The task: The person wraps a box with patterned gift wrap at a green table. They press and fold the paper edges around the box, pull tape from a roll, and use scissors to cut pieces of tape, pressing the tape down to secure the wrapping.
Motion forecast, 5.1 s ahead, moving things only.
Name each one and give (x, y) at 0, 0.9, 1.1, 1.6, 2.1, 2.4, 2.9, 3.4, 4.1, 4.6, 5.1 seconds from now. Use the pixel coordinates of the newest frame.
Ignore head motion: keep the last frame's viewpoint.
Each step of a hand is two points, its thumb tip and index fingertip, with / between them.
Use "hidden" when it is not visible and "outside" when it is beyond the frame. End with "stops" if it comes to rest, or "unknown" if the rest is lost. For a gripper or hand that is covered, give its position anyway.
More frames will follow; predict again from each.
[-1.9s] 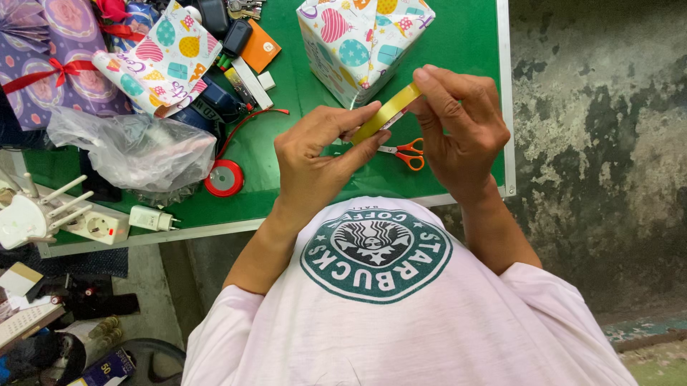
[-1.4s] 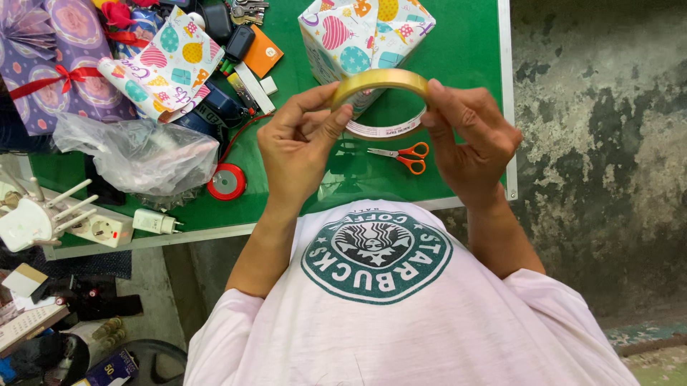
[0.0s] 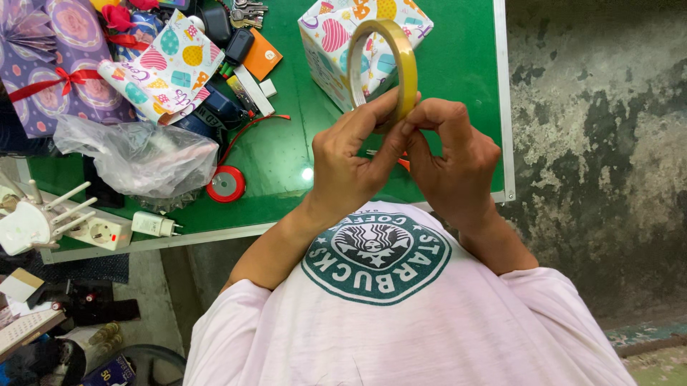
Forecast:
yellowish roll of clear tape: (382, 75) (369, 78) (362, 79) (376, 94) (391, 130) (390, 138) (379, 138) (382, 126) (379, 125) (376, 126) (359, 149)
orange-handled scissors: (399, 160) (399, 160) (399, 160) (399, 160) (399, 160) (399, 160) (399, 160) (402, 158) (451, 107) (431, 104) (440, 130)
left hand: (410, 125)/(402, 88) (408, 126)/(401, 93) (406, 124)/(398, 94) (401, 145)/(400, 98) (407, 139)/(403, 83) (406, 136)/(411, 93) (392, 134)/(392, 93) (388, 136)/(391, 83) (383, 132)/(391, 83) (382, 133)/(391, 82) (342, 152)/(355, 74)
right hand: (406, 122)/(422, 112) (416, 98)/(426, 93) (415, 92)/(429, 95) (414, 99)/(425, 93) (415, 97)/(428, 92) (415, 94)/(428, 89) (450, 95)/(450, 95) (410, 165)/(413, 156) (459, 163)/(473, 94) (474, 127)/(481, 95) (455, 143)/(452, 124)

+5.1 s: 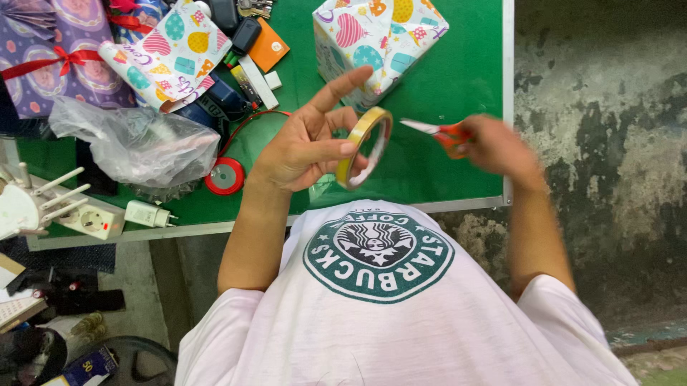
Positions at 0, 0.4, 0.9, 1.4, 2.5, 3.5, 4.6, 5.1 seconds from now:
yellowish roll of clear tape: (365, 148) (369, 164) (370, 168) (303, 96) (294, 37) (295, 36) (295, 27) (297, 20)
orange-handled scissors: (442, 133) (407, 143) stops
left hand: (348, 150)/(364, 72) (345, 157)/(386, 94) (362, 170)/(389, 110) (297, 97)/(299, 81) (356, 46)/(330, 17) (357, 46)/(330, 16) (355, 35)/(328, 1) (354, 12)/outside
right hand: (456, 146)/(454, 127) (442, 94)/(440, 86) (398, 107)/(402, 98) (390, 10)/(396, 9) (359, 21)/(363, 17) (360, 25)/(367, 20) (378, 41)/(361, 10) unknown

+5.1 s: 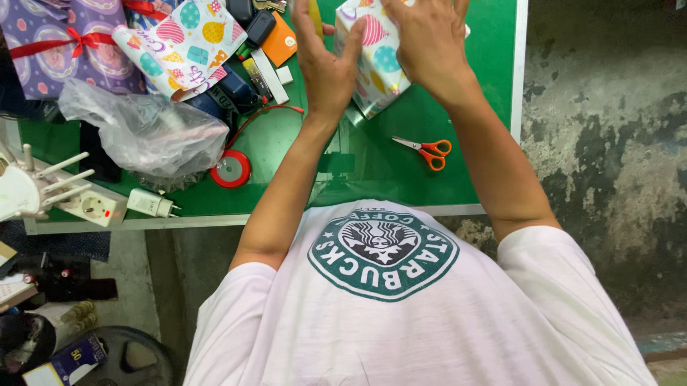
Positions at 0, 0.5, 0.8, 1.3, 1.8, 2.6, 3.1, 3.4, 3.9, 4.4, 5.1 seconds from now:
yellowish roll of clear tape: (311, 16) (336, 34) (361, 53) (367, 61) (372, 61) (376, 64) (372, 63) (371, 60) (369, 56) (371, 56) (374, 59)
left hand: (369, 12)/outside (355, 72)/(332, 28) (383, 97)/(355, 43) (391, 104)/(369, 47) (393, 108)/(379, 54) (399, 110)/(380, 55) (398, 109)/(381, 59) (398, 108)/(384, 59) (397, 105)/(391, 64) (400, 107)/(392, 62) (397, 111)/(390, 57)

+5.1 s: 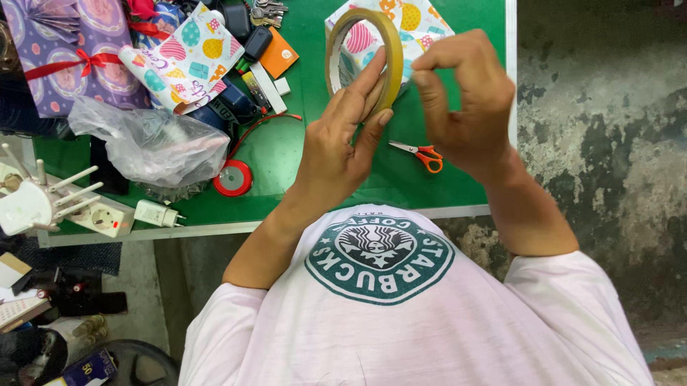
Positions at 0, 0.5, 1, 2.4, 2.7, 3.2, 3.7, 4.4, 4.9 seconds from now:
yellowish roll of clear tape: (365, 64) (359, 61) (360, 60) (349, 62) (362, 82) (372, 134) (369, 142) (368, 138) (345, 135)
orange-handled scissors: (420, 153) (420, 153) (420, 153) (420, 153) (420, 153) (420, 153) (420, 153) (423, 154) (446, 125)
left hand: (390, 114)/(380, 62) (394, 108)/(379, 61) (394, 108)/(380, 59) (384, 109)/(372, 60) (393, 130)/(375, 56) (387, 127)/(388, 81) (380, 137)/(383, 95) (373, 147)/(371, 94) (354, 138)/(349, 89)
right hand: (414, 70)/(423, 66) (405, 80)/(417, 76) (400, 85)/(416, 79) (399, 75)/(407, 72) (406, 80)/(414, 77) (398, 83)/(405, 79) (490, 57)/(501, 47) (426, 164)/(436, 157) (447, 168)/(459, 129)

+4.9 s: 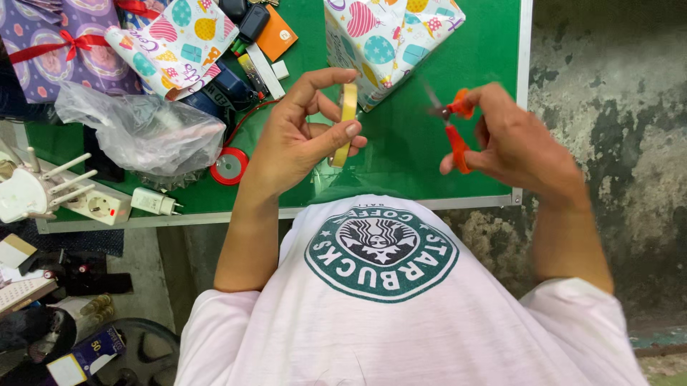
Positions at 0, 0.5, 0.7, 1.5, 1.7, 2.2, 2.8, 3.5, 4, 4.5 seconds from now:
yellowish roll of clear tape: (345, 124) (362, 128) (364, 130) (364, 132) (346, 172) (346, 172) (353, 186) (262, 52) (275, 44) (287, 36)
orange-handled scissors: (450, 116) (414, 100) (415, 102) (417, 112) (420, 130) (411, 152) stops
left hand: (353, 128)/(349, 75) (377, 131)/(380, 77) (376, 131)/(379, 78) (377, 135)/(371, 65) (357, 155)/(345, 69) (351, 174)/(354, 90) (366, 193)/(387, 125) (280, 59)/(269, 41) unknown
right hand: (450, 159)/(464, 118) (457, 133)/(461, 88) (457, 136)/(459, 91) (453, 132)/(461, 105) (443, 145)/(444, 128) (412, 129)/(424, 122) (394, 129)/(399, 124) (472, 45)/(476, 40) (445, 43)/(448, 38) (446, 8)/(450, 10)

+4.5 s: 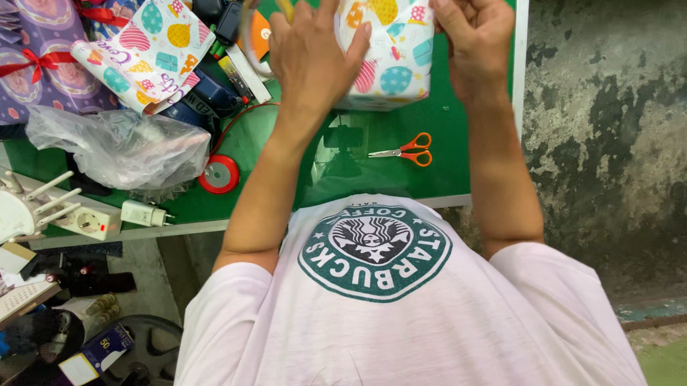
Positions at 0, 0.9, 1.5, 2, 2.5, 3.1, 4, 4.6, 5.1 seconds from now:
yellowish roll of clear tape: (268, 34) (287, 16) (287, 15) (289, 14) (289, 10) (290, 15) (325, 59) (345, 67) (381, 73)
left hand: (362, 25)/outside (367, 29)/outside (368, 30)/outside (369, 30)/outside (368, 32)/outside (368, 30)/outside (332, 106)/(264, 44) (366, 114)/(303, 49) (399, 137)/(378, 80)

